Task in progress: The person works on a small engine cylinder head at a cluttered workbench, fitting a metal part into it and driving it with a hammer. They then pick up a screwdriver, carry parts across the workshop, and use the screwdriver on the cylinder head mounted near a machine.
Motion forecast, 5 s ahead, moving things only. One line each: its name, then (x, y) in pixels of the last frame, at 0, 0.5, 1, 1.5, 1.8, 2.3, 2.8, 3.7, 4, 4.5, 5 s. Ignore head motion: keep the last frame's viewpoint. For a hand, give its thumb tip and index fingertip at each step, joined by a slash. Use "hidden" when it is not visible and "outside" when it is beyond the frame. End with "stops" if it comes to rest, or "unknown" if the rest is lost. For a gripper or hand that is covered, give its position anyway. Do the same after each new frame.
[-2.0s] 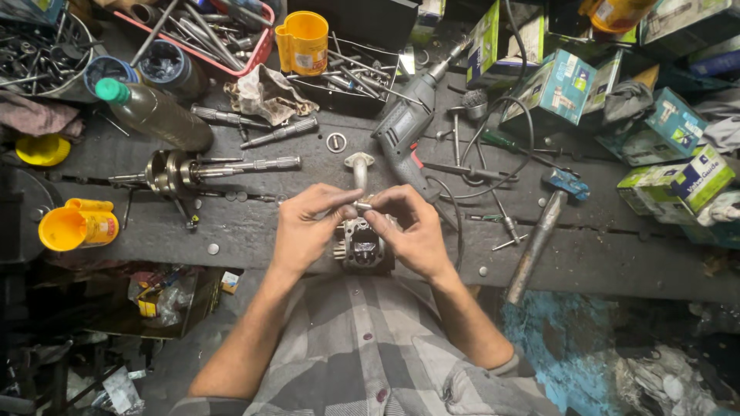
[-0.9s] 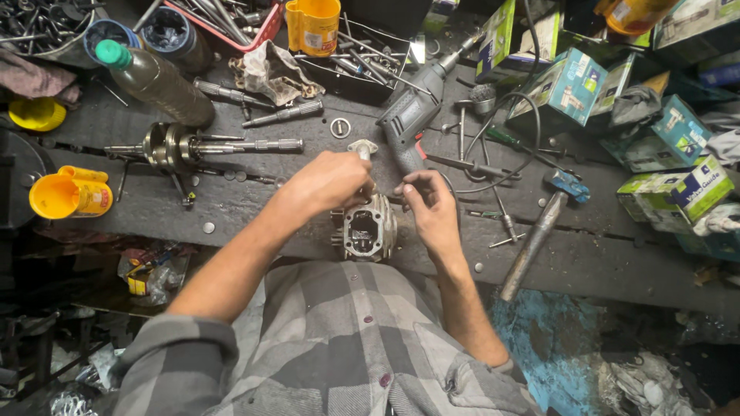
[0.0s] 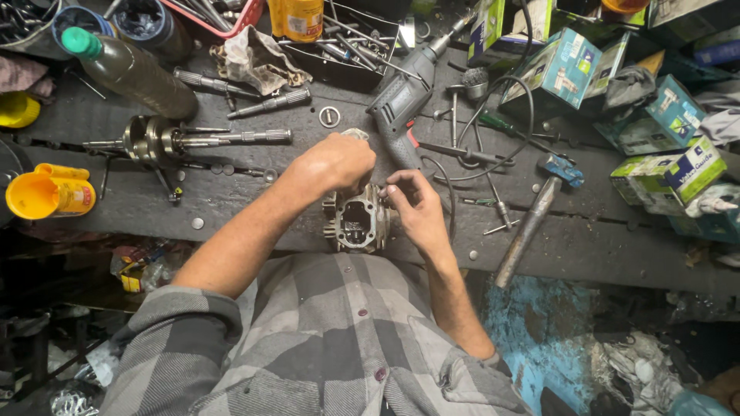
knurled steel driver punch: (245, 138) (245, 138) (245, 138) (245, 138) (245, 138) (245, 138) (245, 138) (245, 138) (245, 138) (255, 116) (321, 125)
left hand: (347, 187)/(354, 181) (351, 184)/(354, 175) (348, 228)/(349, 197) (355, 219)/(353, 197) (355, 219)/(353, 197) (350, 215)/(353, 190) (352, 213)/(352, 192) (351, 206)/(354, 195) (290, 150)/(285, 134) (254, 120)/(267, 94) (302, 101)/(332, 105)
right hand: (390, 189)/(391, 182) (389, 188)/(389, 181) (393, 185)/(394, 178) (384, 185)/(384, 179) (389, 185)/(391, 178) (379, 180)/(380, 171) (383, 189)/(390, 185) (384, 188)/(391, 184) (385, 188)/(390, 180) (389, 184)/(395, 172) (415, 185)/(424, 178)

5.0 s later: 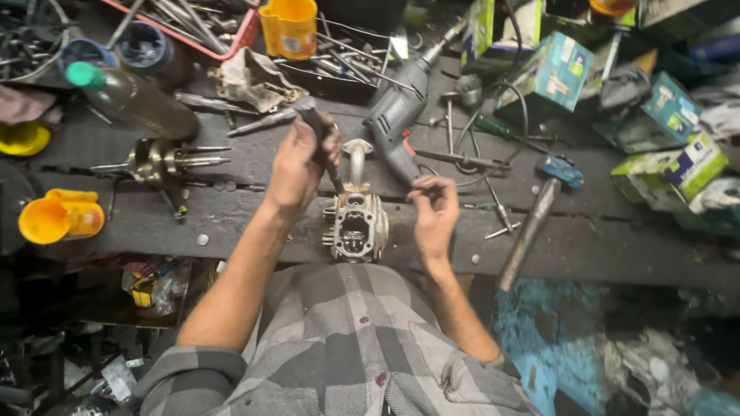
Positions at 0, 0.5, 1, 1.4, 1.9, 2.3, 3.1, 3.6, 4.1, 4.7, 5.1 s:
hammer with blue head: (540, 211) (540, 211) (539, 210) (533, 219) (465, 218) (475, 178) (434, 165) (432, 161) (429, 144) (433, 152) (437, 192)
knurled steel driver punch: (319, 141) (357, 164) (358, 165) (350, 163) (356, 163) (383, 152) (362, 155) (363, 156) (364, 159) (364, 162) (363, 166)
left hand: (301, 117)/(330, 119) (359, 149)/(384, 146) (359, 150)/(382, 148) (388, 155)/(371, 173) (390, 173)/(382, 173) (409, 161)/(403, 165) (394, 164)/(376, 173) (397, 167)/(378, 174) (396, 175)/(390, 172) (395, 176)/(383, 180) (394, 177)/(377, 186)
right hand: (416, 192)/(425, 185) (564, 194)/(580, 187) (537, 180)/(569, 184) (563, 180)/(550, 187) (474, 200)/(454, 176) (438, 140)/(423, 145) (414, 129)/(405, 131) (420, 129)/(409, 121) (451, 103)/(429, 96) (463, 107)/(438, 98) (413, 147)/(405, 152)

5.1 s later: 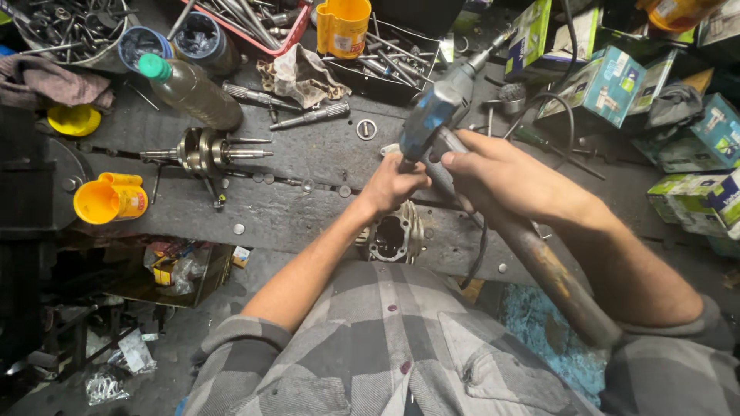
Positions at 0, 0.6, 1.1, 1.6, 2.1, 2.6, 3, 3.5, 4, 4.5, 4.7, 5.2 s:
hammer with blue head: (495, 206) (504, 178) (534, 173) (488, 213) (500, 187) (556, 160) (482, 212) (548, 128) (520, 199) (493, 210) (510, 199) (490, 215)
right hand: (457, 154)/(446, 157) (476, 135)/(466, 118) (525, 120)/(499, 80) (447, 168)/(428, 170) (467, 144)/(445, 120) (572, 125)/(536, 81) (446, 164)/(436, 171) (569, 101)/(526, 85) (499, 144)/(474, 142) (443, 163)/(436, 175) (471, 144)/(455, 151) (441, 166)/(427, 172)

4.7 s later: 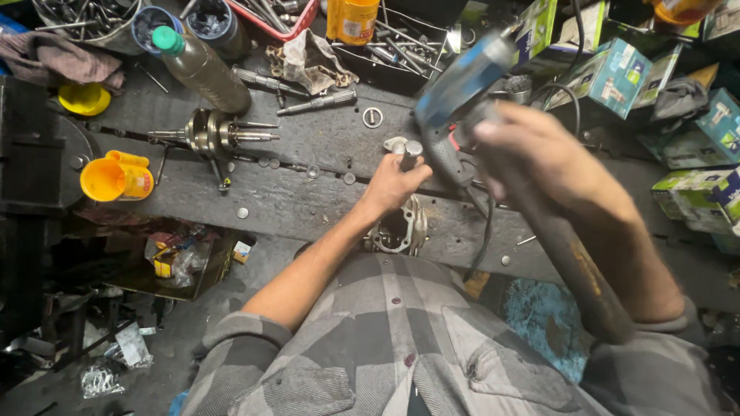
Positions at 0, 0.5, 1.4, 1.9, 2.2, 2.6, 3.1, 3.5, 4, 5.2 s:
finned metal cylinder head with intake pipe: (395, 223) (395, 223) (395, 223) (395, 223) (395, 223) (395, 223) (395, 223) (395, 223) (395, 223) (404, 159)
hammer with blue head: (523, 185) (501, 205) (517, 197) (481, 200) (506, 195) (475, 195) (494, 136) (485, 197) (555, 240) (576, 215)
knurled steel driver punch: (408, 162) (408, 166) (407, 164) (407, 163) (405, 163) (403, 164) (402, 164) (403, 162) (323, 124) (320, 130)
small steel engine valve: (481, 117) (481, 117) (481, 117) (481, 117) (481, 117) (481, 117) (481, 117) (481, 117) (481, 117) (515, 121)
left hand: (426, 169)/(409, 180) (426, 172)/(408, 182) (423, 173)/(406, 184) (424, 173)/(408, 186) (424, 172)/(403, 184) (423, 174)/(403, 185) (423, 174)/(400, 184) (424, 175)/(404, 181) (346, 119)/(337, 101) (389, 233)/(398, 218)
right hand: (485, 129)/(468, 137) (453, 154)/(438, 161) (479, 127)/(466, 149) (447, 160)/(439, 166) (471, 137)/(462, 149) (441, 153)/(437, 163) (493, 95)/(478, 98) (458, 144)/(446, 168) (547, 215)/(551, 212) (511, 102)/(517, 104)

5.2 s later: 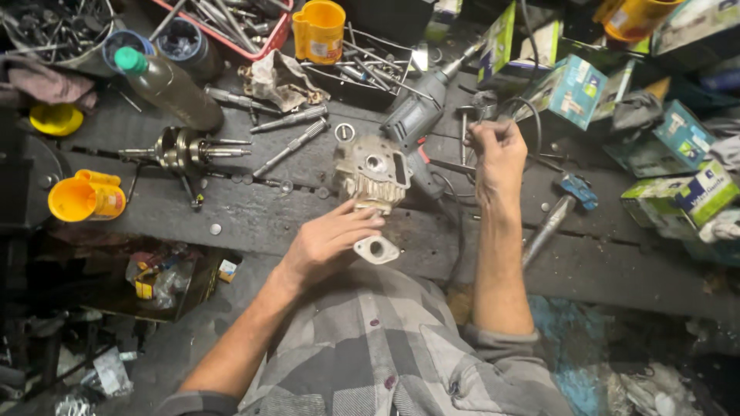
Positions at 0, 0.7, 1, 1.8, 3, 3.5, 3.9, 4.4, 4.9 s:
finned metal cylinder head with intake pipe: (372, 173) (348, 200) (348, 200) (354, 199) (351, 199) (349, 202) (348, 203) (349, 203) (360, 201)
small steel engine valve: (472, 135) (343, 187) (342, 186) (341, 192) (350, 198) hidden hidden hidden (352, 199)
left hand: (359, 247)/(367, 232) (304, 223)/(316, 219) (316, 220)/(331, 214) (320, 220)/(327, 219) (318, 224)/(332, 221) (315, 224)/(331, 225) (316, 224)/(330, 224) (320, 223)/(335, 223) (322, 225)/(337, 219)
right hand: (476, 117)/(482, 119) (352, 199)/(358, 184) (351, 201)/(353, 185) (355, 222)/(352, 201) (362, 215)/(368, 189) (350, 211)/(351, 191) (351, 211)/(353, 196) (352, 213)/(354, 197) (512, 112)/(556, 71)

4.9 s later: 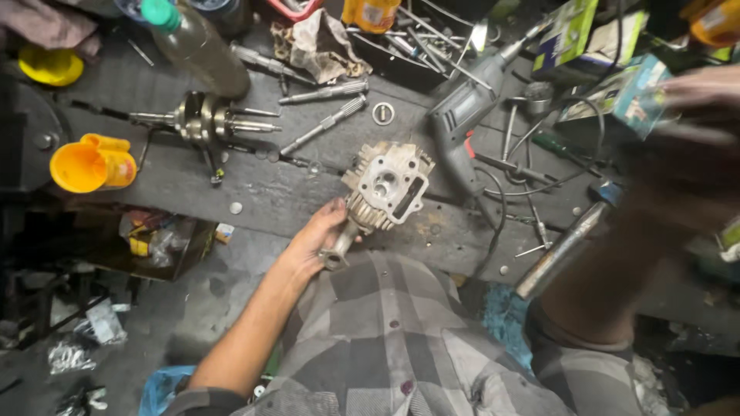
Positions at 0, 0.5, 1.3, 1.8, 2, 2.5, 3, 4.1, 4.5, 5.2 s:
left hand: (346, 207)/(359, 201) (346, 205)/(360, 202) (343, 204)/(354, 202) (345, 204)/(357, 199) (347, 203)/(356, 199) (345, 202)/(355, 197) (346, 203)/(359, 195) (344, 196)/(357, 190) (344, 197)/(353, 190) (344, 196)/(348, 188)
right hand: (622, 131)/(693, 92) (391, 186)/(403, 182) (385, 210)/(383, 192) (390, 210)/(388, 190) (389, 209)/(387, 193) (390, 215)/(391, 182) (390, 211)/(392, 176) (396, 204)/(410, 161) (401, 203)/(414, 161) (419, 178)/(419, 156)

